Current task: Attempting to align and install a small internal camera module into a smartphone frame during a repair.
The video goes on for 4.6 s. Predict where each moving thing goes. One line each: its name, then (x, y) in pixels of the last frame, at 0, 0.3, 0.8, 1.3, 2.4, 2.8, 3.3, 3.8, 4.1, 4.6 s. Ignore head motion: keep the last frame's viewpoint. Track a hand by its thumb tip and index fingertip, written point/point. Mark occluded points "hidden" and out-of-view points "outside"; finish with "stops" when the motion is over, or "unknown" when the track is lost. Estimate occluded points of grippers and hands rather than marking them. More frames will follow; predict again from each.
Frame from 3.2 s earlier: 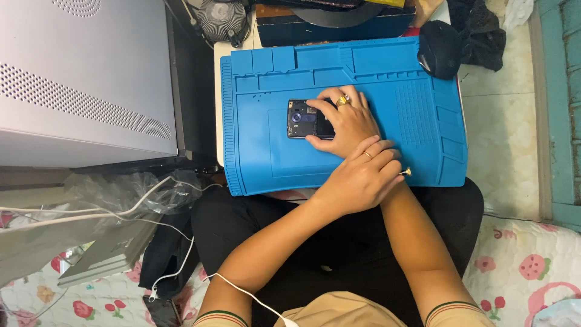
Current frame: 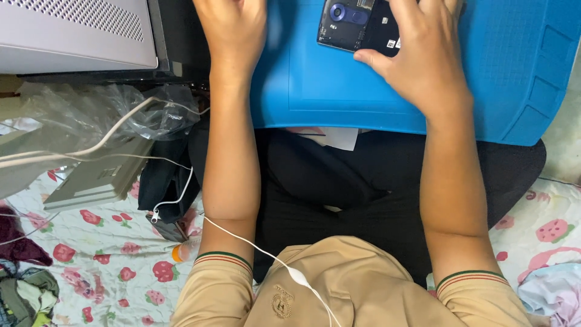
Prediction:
black smartphone with back cover removed: (374, 29) (376, 26) (375, 23) (378, 23) (382, 18) stops
left hand: outside/(267, 1) (270, 7)/(264, 17) outside/(245, 1) outside outside outside outside outside outside outside
right hand: (357, 52)/outside (357, 53)/outside (359, 51)/outside (360, 55)/outside (362, 8)/outside (367, 5)/(373, 4) (367, 5)/(372, 10) (366, 6)/(373, 12) stops

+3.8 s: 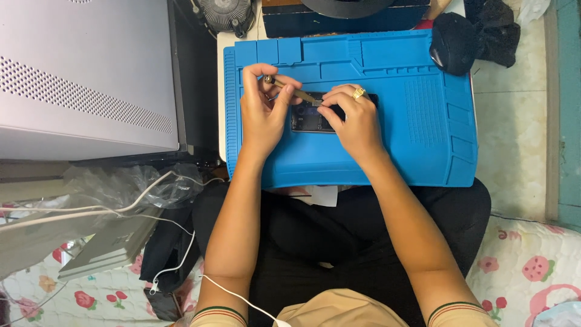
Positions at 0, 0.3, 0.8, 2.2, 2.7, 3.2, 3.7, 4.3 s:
gold precision screwdriver: (292, 90) (294, 90) (299, 92) (286, 80) (294, 84) (292, 84) (291, 83) (266, 81)
left hand: (288, 83)/(274, 71) (290, 85)/(276, 72) (303, 90)/(289, 78) (287, 82)/(286, 73) (291, 78)/(303, 71) (291, 79)/(296, 73) (296, 80)/(295, 71) (261, 72)/(259, 63)
right hand: (320, 105)/(325, 108) (319, 106)/(325, 108) (319, 106)/(326, 109) (303, 130)/(309, 96) stops

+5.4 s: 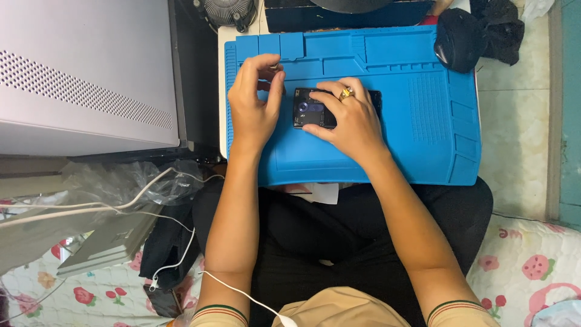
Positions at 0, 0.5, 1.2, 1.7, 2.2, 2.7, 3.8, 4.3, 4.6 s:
gold precision screwdriver: (274, 73) (274, 72) (277, 71) (279, 72) (279, 72) (278, 71) (249, 77) (254, 74) (284, 81)
left hand: (279, 72)/(278, 62) (279, 73)/(280, 61) (280, 76)/(280, 60) (285, 80)/(283, 58) (284, 80)/(282, 56) (284, 80)/(282, 56) (235, 68)/(234, 70) (252, 68)/(241, 69) (284, 75)/(273, 59)
right hand: (305, 127)/(312, 95) (306, 127)/(312, 94) (306, 126)/(312, 95) (306, 127)/(312, 95) (306, 127)/(312, 95) (306, 128)/(312, 95) (305, 132)/(308, 102) (311, 113)/(315, 94) (315, 107)/(318, 92)

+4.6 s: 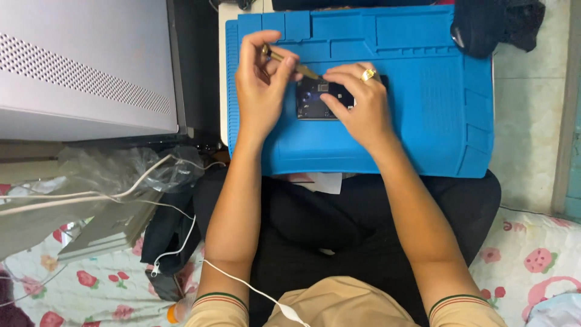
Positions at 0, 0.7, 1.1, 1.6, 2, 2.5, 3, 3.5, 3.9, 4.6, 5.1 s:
gold precision screwdriver: (290, 63) (299, 66) (299, 68) (299, 68) (305, 71) (290, 71) (295, 69) (300, 67) (304, 61) stops
left hand: (290, 56)/(278, 39) (300, 60)/(289, 43) (301, 60)/(291, 43) (302, 61)/(292, 43) (306, 64)/(297, 43) (284, 61)/(266, 60) (280, 64)/(272, 71) (300, 62)/(294, 55) (305, 59)/(308, 58) (302, 58)/(302, 58) (301, 54)/(310, 49)
right hand: (321, 93)/(325, 76) (326, 88)/(333, 88) (326, 89)/(332, 88) (325, 89)/(333, 88) (327, 86)/(335, 89) (311, 112)/(324, 81) stops

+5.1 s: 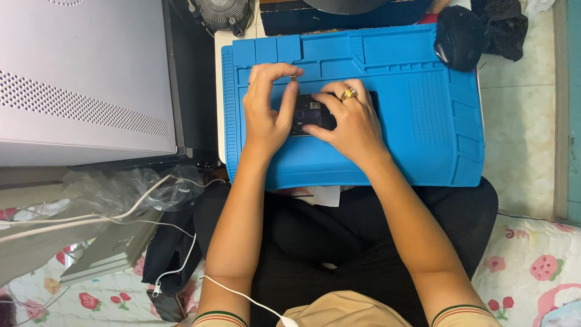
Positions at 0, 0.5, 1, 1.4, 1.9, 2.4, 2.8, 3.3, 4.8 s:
gold precision screwdriver: (294, 82) (293, 83) (293, 82) (287, 81) (244, 82) (247, 84) (256, 84) (294, 88) (300, 89)
left hand: (291, 77)/(299, 73) (297, 81)/(297, 75) (295, 82)/(295, 74) (289, 86)/(291, 59) (229, 72)/(217, 78) (233, 74)/(233, 82) (242, 73)/(241, 81) (288, 83)/(275, 73) (304, 87)/(291, 70)
right hand: (305, 125)/(315, 99) (306, 126)/(315, 99) (304, 127)/(315, 100) (306, 128)/(314, 96) (305, 127)/(314, 101) (305, 119)/(314, 97) (332, 97)/(324, 91) (316, 105)/(322, 99) (322, 101)/(327, 103)

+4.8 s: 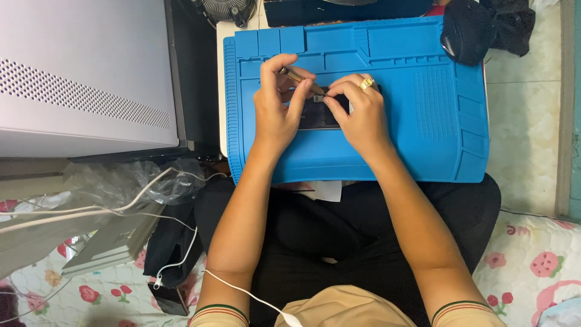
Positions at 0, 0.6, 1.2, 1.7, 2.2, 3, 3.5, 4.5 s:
gold precision screwdriver: (304, 82) (305, 82) (303, 81) (293, 75) (315, 85) (320, 76) (321, 77) (323, 83)
left hand: (307, 80)/(295, 62) (309, 82)/(297, 60) (307, 81)/(296, 58) (304, 79)/(281, 63) (312, 80)/(296, 75) (321, 75)/(316, 77) (321, 74)/(324, 69) (322, 83)/(323, 74)
right hand: (325, 95)/(331, 97) (318, 103)/(327, 87) (316, 106)/(325, 85) (343, 94)/(332, 86) (343, 92)/(331, 87) (341, 90)/(328, 92) stops

